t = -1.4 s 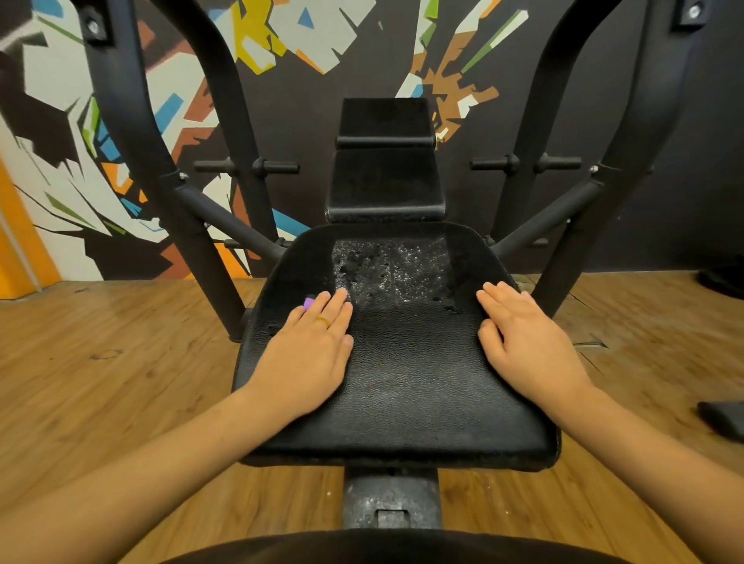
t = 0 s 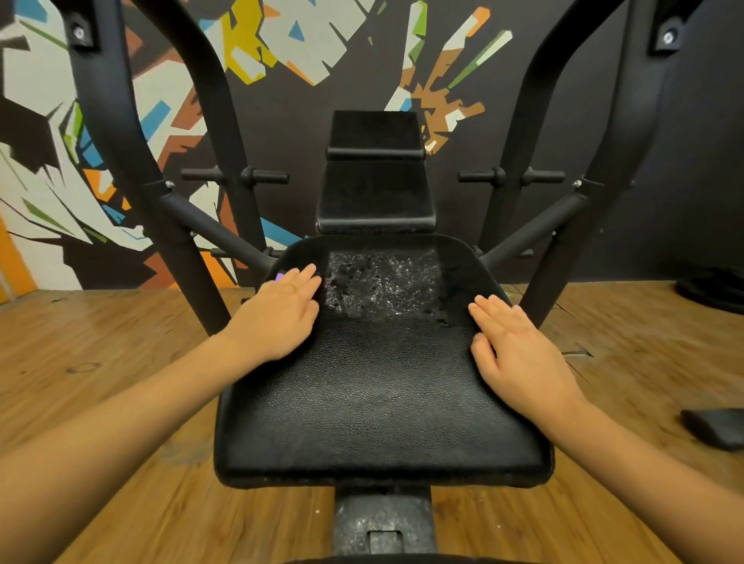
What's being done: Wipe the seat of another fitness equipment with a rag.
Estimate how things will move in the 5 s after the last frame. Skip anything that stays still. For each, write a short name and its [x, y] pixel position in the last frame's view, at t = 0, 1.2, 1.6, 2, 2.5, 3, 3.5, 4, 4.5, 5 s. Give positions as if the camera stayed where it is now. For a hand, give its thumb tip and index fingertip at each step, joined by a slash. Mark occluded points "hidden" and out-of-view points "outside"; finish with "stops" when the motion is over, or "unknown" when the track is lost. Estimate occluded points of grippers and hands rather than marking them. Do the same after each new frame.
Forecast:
purple rag with black trim: [280, 278] [288, 280] [294, 307] [355, 324] [392, 317] [427, 362] [407, 359] [441, 338] [445, 329] hidden
left hand: [313, 298]/[316, 272] [326, 299]/[327, 271] [337, 327]/[331, 292] [396, 353]/[392, 311] [438, 350]/[430, 306] [423, 346]/[433, 301] [317, 336]/[306, 302] stops
right hand: [478, 333]/[471, 303] [478, 332]/[471, 303] [477, 331]/[471, 300] [477, 332]/[471, 301] [477, 333]/[472, 302] [478, 333]/[472, 307] [401, 345]/[401, 304] [446, 362]/[435, 317] [434, 338]/[441, 306] [428, 324]/[442, 321]

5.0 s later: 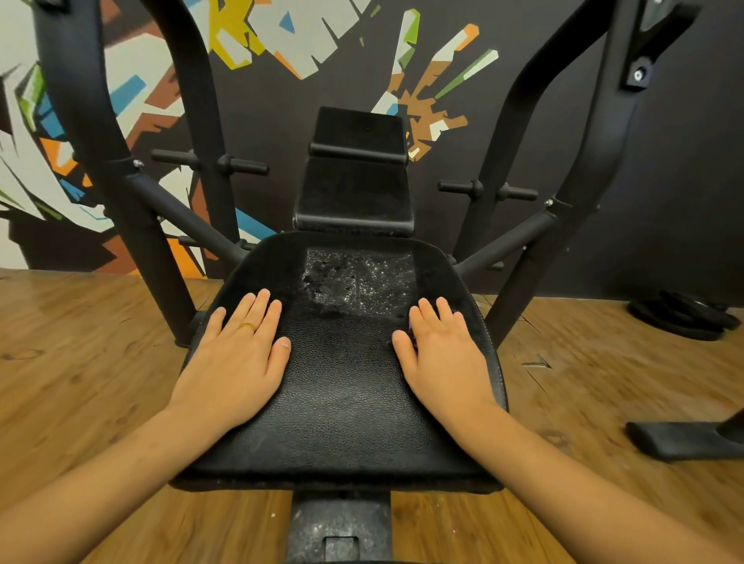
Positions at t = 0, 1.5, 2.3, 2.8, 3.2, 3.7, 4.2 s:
purple rag with black trim: hidden [415, 295] [436, 297] [450, 298] [363, 315] [394, 333] [408, 265]
right hand: [400, 328]/[414, 326] [422, 304]/[420, 302] [421, 276]/[418, 273] [421, 326]/[411, 298] [333, 356]/[326, 323] [404, 348]/[388, 314] [422, 272]/[398, 249]

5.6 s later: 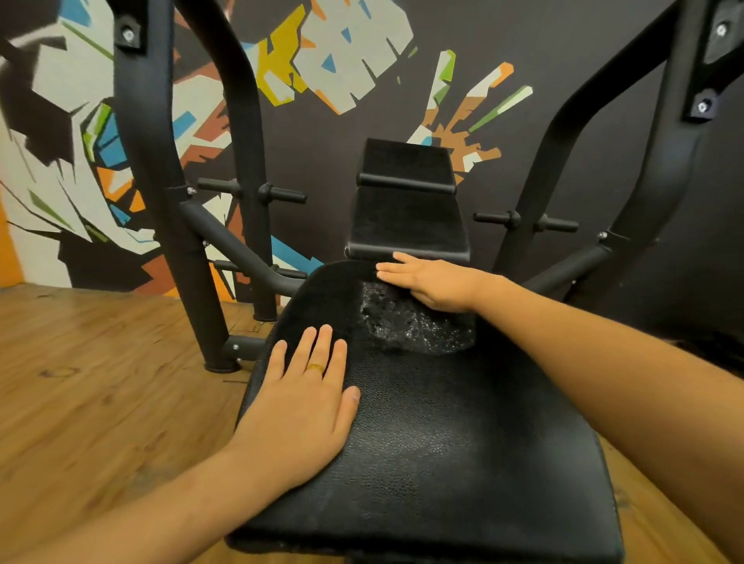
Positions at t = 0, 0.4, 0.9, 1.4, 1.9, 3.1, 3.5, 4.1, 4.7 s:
purple rag with black trim: hidden [464, 290] [505, 294] [508, 307] [511, 318] [439, 338] [453, 367] [409, 369] [389, 342]
left hand: [348, 386]/[332, 347] [351, 387]/[334, 346] [356, 384]/[344, 332] [352, 386]/[336, 345] [352, 386]/[338, 344] [354, 385]/[337, 342] [354, 385]/[343, 334] [360, 389]/[346, 340] [454, 387]/[422, 338]
right hand: [410, 285]/[376, 269] [481, 302]/[460, 285] [483, 312]/[472, 307] [481, 329]/[471, 330] [484, 341]/[468, 335] [415, 371]/[401, 340] [454, 378]/[431, 343] [411, 390]/[397, 327] [499, 365]/[496, 345]

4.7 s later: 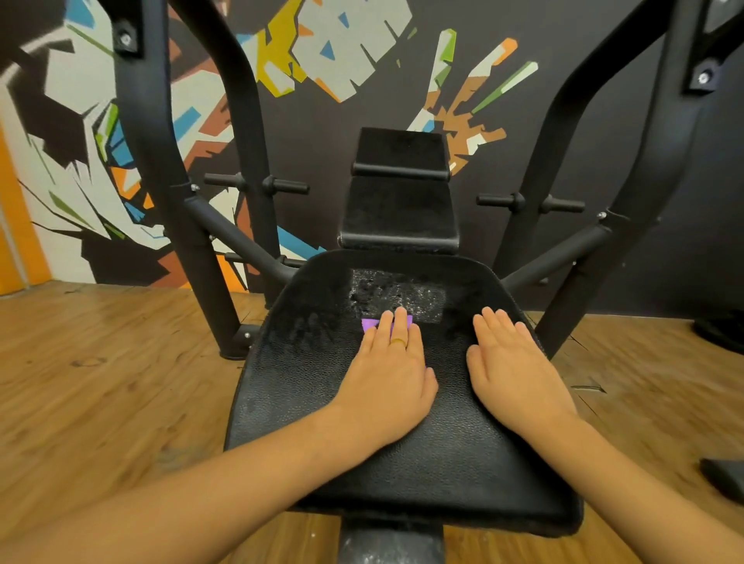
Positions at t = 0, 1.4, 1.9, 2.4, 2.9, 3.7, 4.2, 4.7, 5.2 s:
purple rag with black trim: [373, 326] [320, 261] [311, 299] [326, 267] [311, 288] [339, 325] [363, 338] [328, 305] [333, 304]
left hand: [431, 365]/[406, 321] [352, 282]/[356, 256] [342, 326]/[350, 290] [356, 290]/[360, 260] [348, 313]/[349, 280] [375, 362]/[380, 323] [380, 395]/[406, 348] [353, 346]/[371, 307] [374, 329]/[375, 295]

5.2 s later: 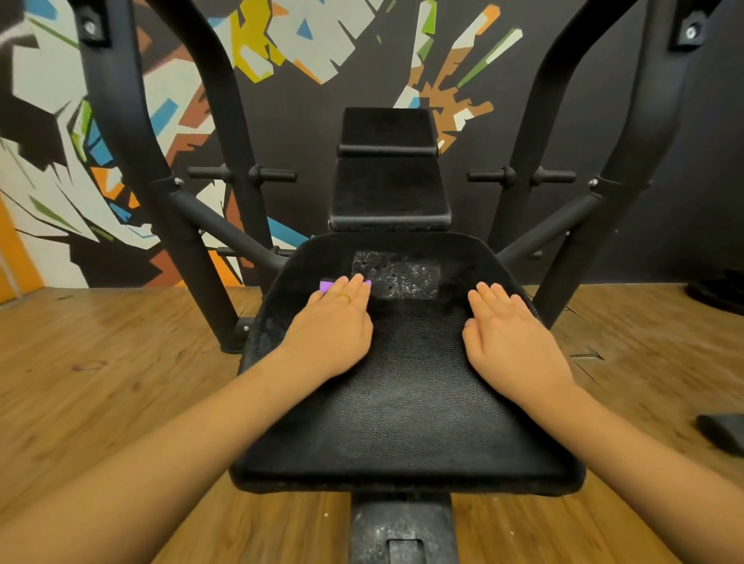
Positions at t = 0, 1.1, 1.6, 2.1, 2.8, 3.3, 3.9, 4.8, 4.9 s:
purple rag with black trim: [328, 287] [349, 302] [372, 293] [400, 326] [455, 304] [477, 301] [479, 305] [474, 259] [475, 268]
left hand: [371, 309]/[369, 276] [380, 328]/[389, 294] [406, 325]/[413, 289] [352, 303]/[343, 263] [326, 310]/[315, 281] stops
right hand: [476, 320]/[480, 310] [476, 318]/[480, 317] [475, 318]/[478, 318] [470, 314]/[472, 304] [435, 338]/[422, 308] [434, 327]/[431, 295] [438, 326]/[439, 309] [440, 275]/[441, 279] [443, 288]/[440, 291]

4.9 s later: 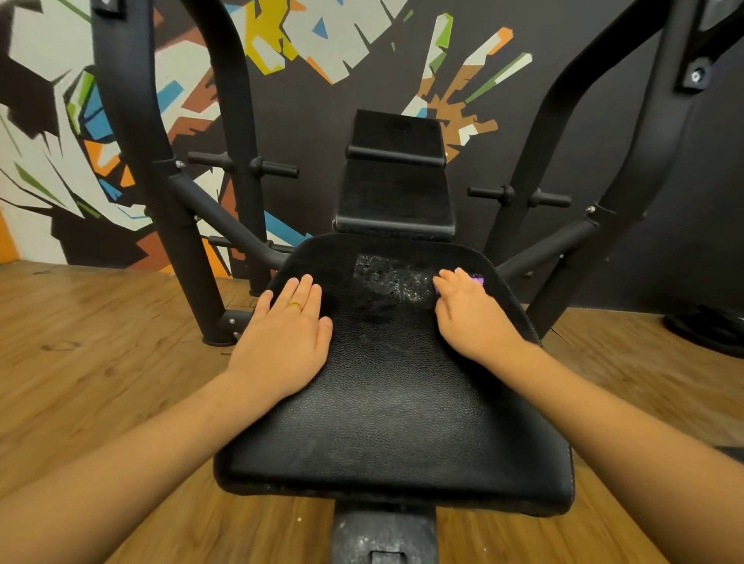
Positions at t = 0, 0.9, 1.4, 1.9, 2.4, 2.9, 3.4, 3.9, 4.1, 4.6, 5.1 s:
purple rag with black trim: [478, 281] [473, 309] [453, 273] [449, 275] [438, 310] [383, 283] [426, 300] [439, 275] [429, 300] [445, 256] [406, 291]
right hand: [444, 299]/[441, 301] [439, 334]/[431, 314] [420, 289]/[421, 295] [416, 288]/[417, 292] [412, 343]/[403, 321] [352, 305]/[347, 291] [392, 326]/[385, 313] [403, 289]/[403, 292] [395, 322]/[389, 318] [411, 267]/[413, 270] [383, 318]/[367, 300]

